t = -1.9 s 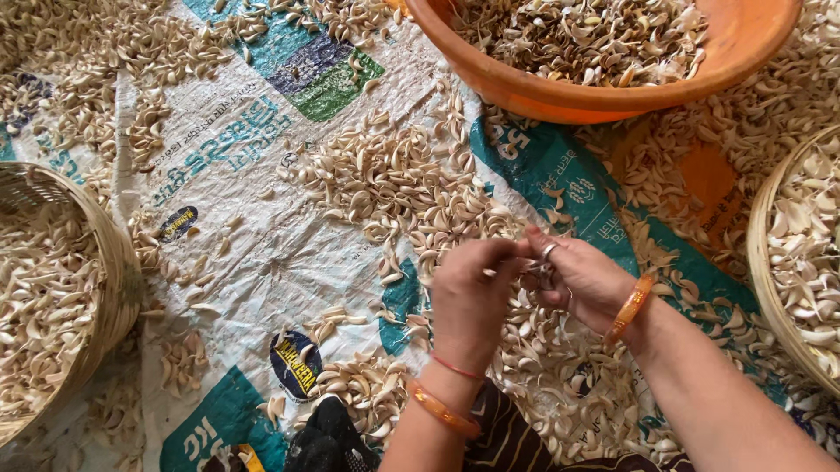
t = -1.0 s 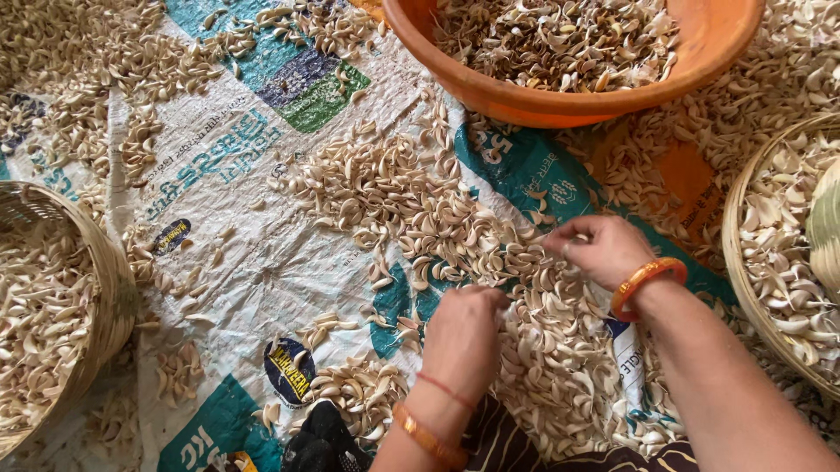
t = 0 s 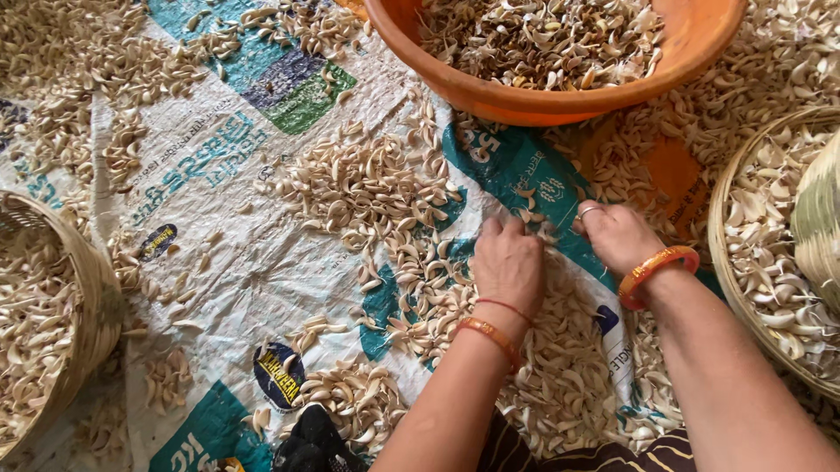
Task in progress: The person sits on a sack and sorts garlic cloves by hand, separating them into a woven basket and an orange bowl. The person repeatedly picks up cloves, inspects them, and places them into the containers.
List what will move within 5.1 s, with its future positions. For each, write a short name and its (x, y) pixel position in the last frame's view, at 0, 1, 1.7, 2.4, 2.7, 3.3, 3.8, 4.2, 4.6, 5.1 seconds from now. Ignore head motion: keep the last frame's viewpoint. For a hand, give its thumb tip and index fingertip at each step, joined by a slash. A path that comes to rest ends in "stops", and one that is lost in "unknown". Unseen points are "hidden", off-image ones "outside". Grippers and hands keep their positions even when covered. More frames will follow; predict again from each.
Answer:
left hand: (532, 244)/(532, 242) (414, 269)/(416, 264) (449, 266)/(450, 253) (390, 274)/(372, 245) (537, 340)/(512, 303) (422, 232)/(425, 232) (415, 227)/(420, 228) (431, 232)/(437, 236) (411, 186)/(407, 193) (460, 197)/(452, 193)
right hand: (582, 206)/(580, 224) (541, 246)/(545, 255) (534, 212)/(540, 222) (518, 218)/(523, 234) (522, 217)/(526, 234) (520, 219)/(512, 234) (500, 238)/(499, 253) (498, 241)/(496, 258) (501, 239)/(495, 258) (502, 235)/(498, 249)

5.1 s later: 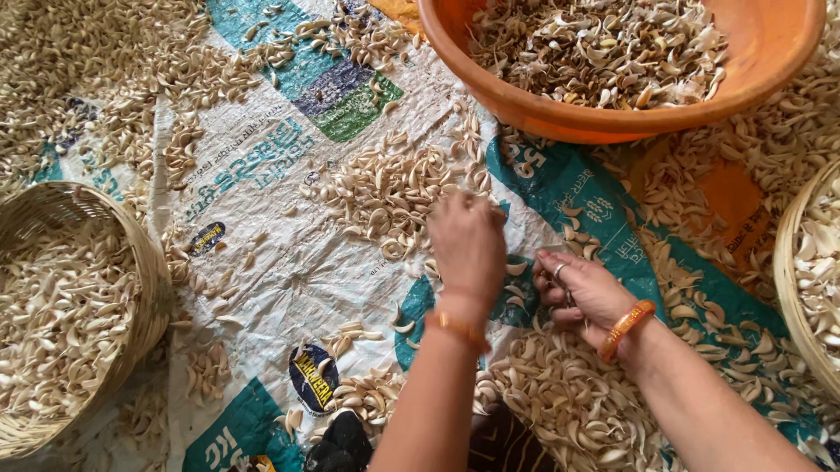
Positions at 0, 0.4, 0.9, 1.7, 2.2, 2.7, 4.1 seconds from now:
left hand: (503, 214)/(495, 209) (511, 290)/(506, 267) (404, 273)/(404, 270) (434, 284)/(442, 279) (472, 305)/(471, 310) (433, 305)/(440, 310) (475, 283)/(488, 252)
right hand: (544, 253)/(539, 268) (544, 258)/(537, 273) (544, 261)/(539, 276) (537, 272)/(524, 281) (504, 296)/(503, 301) (478, 318)/(473, 298) (537, 275)/(514, 265)

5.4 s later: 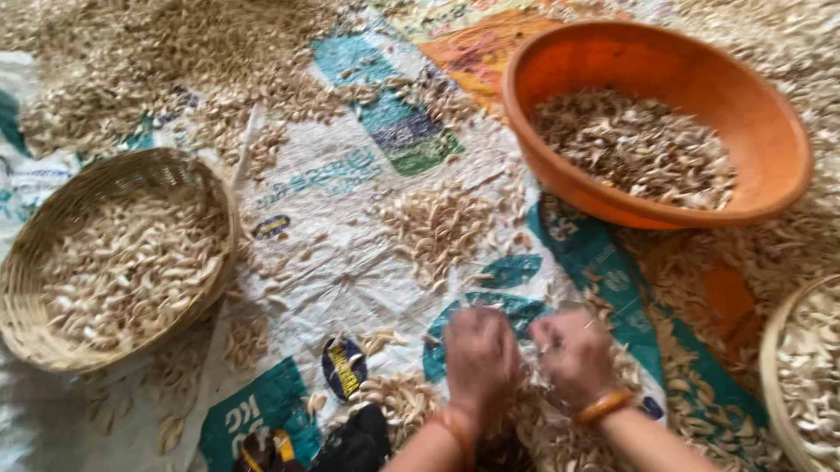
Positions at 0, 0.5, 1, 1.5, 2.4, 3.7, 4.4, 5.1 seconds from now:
left hand: (506, 327)/(498, 313) (422, 172)/(398, 162) (488, 278)/(481, 252) (492, 302)/(497, 278) (489, 294)/(489, 297) (474, 274)/(475, 275) (496, 294)/(503, 290) (506, 277)/(514, 282)
right hand: (538, 327)/(540, 320) (430, 180)/(440, 159) (501, 292)/(495, 262) (528, 311)/(520, 287) (548, 274)/(545, 268) (541, 283)/(534, 276) (534, 292)/(533, 285) (519, 284)/(512, 283)

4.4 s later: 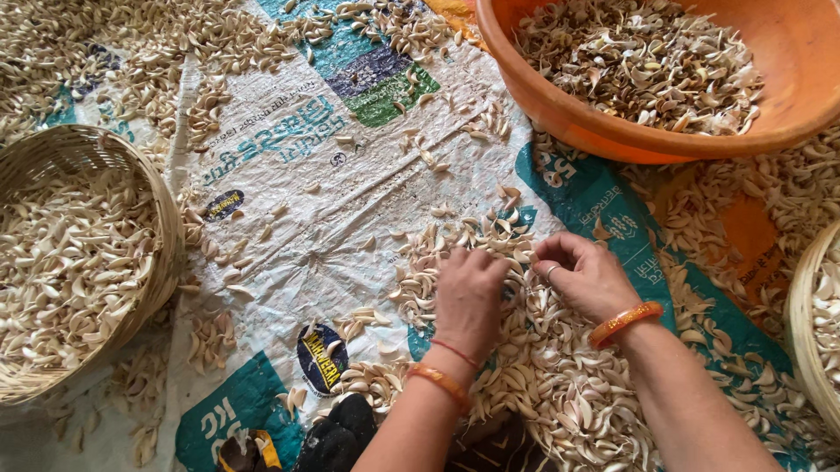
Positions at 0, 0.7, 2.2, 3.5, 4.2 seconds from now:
left hand: (498, 274)/(505, 269) (507, 254)/(517, 257) (511, 254)/(515, 249) (521, 264)/(514, 256) (539, 328)/(548, 315)
right hand: (541, 264)/(539, 256) (523, 260)/(515, 258) (525, 259)/(523, 248) (543, 232)/(501, 244) (559, 334)/(539, 305)

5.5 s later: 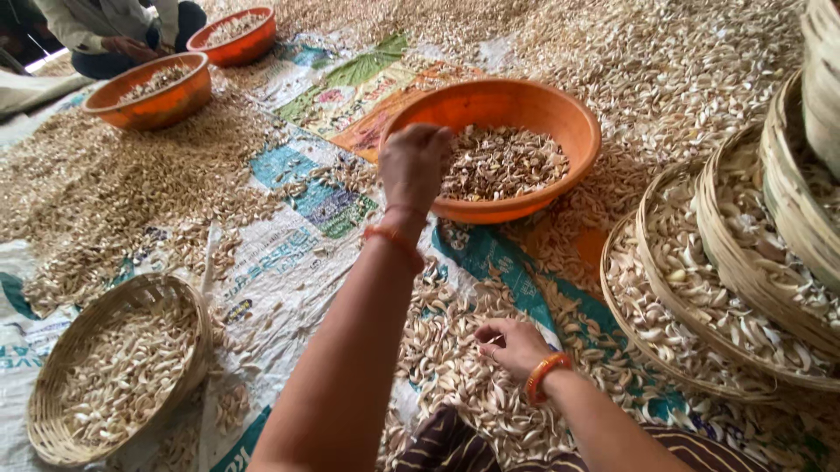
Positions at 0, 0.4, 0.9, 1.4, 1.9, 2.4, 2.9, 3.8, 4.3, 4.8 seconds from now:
small woven basket of garlic: (121, 368) (117, 358) (183, 327) (289, 249) (277, 252) stops
handful of garlic cloves: hidden hidden hidden hidden hidden hidden hidden hidden (447, 347) (430, 313)
left hand: (446, 133)/(446, 142) (228, 299)/(222, 308) (249, 311)/(256, 322) (336, 295)/(334, 276) (379, 310)/(384, 304) (453, 324)/(451, 317) (446, 329)/(449, 326) (439, 323)/(448, 335) (525, 444)/(541, 425) (469, 384)/(481, 355)
right hand: (480, 348)/(477, 335) (482, 341)/(484, 316) (479, 355)/(479, 325) (471, 357)/(469, 326) (457, 354)/(455, 333) (458, 319)/(453, 313) (460, 324)/(453, 320) (449, 323)/(446, 331) (473, 305)/(467, 299) (473, 301)/(471, 300)

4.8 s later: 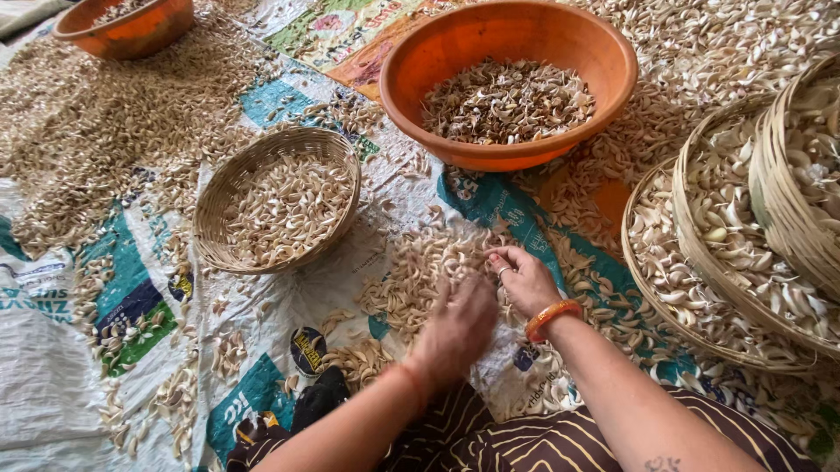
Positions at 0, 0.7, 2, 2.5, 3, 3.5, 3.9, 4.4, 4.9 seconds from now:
handful of garlic cloves: (444, 269) (446, 284) (269, 200) hidden hidden hidden hidden hidden hidden
handful of garlic cloves: hidden hidden hidden (455, 249) (463, 241) (465, 260) (450, 296) (288, 195) hidden
left hand: (484, 342)/(498, 314) (412, 280)/(373, 260) (210, 195)/(211, 202) (469, 340)/(446, 283) (445, 247)/(409, 208) (443, 246)/(448, 239) (415, 267)/(428, 262) (223, 186)/(248, 171) (454, 315)/(413, 271)
right hand: (490, 257)/(488, 255) (484, 270)/(491, 244) (271, 152)/(285, 153) (488, 286)/(511, 252) (464, 254)/(495, 218) (454, 254)/(463, 237) (457, 263)/(439, 261) (270, 155)/(256, 160) (533, 270)/(564, 244)

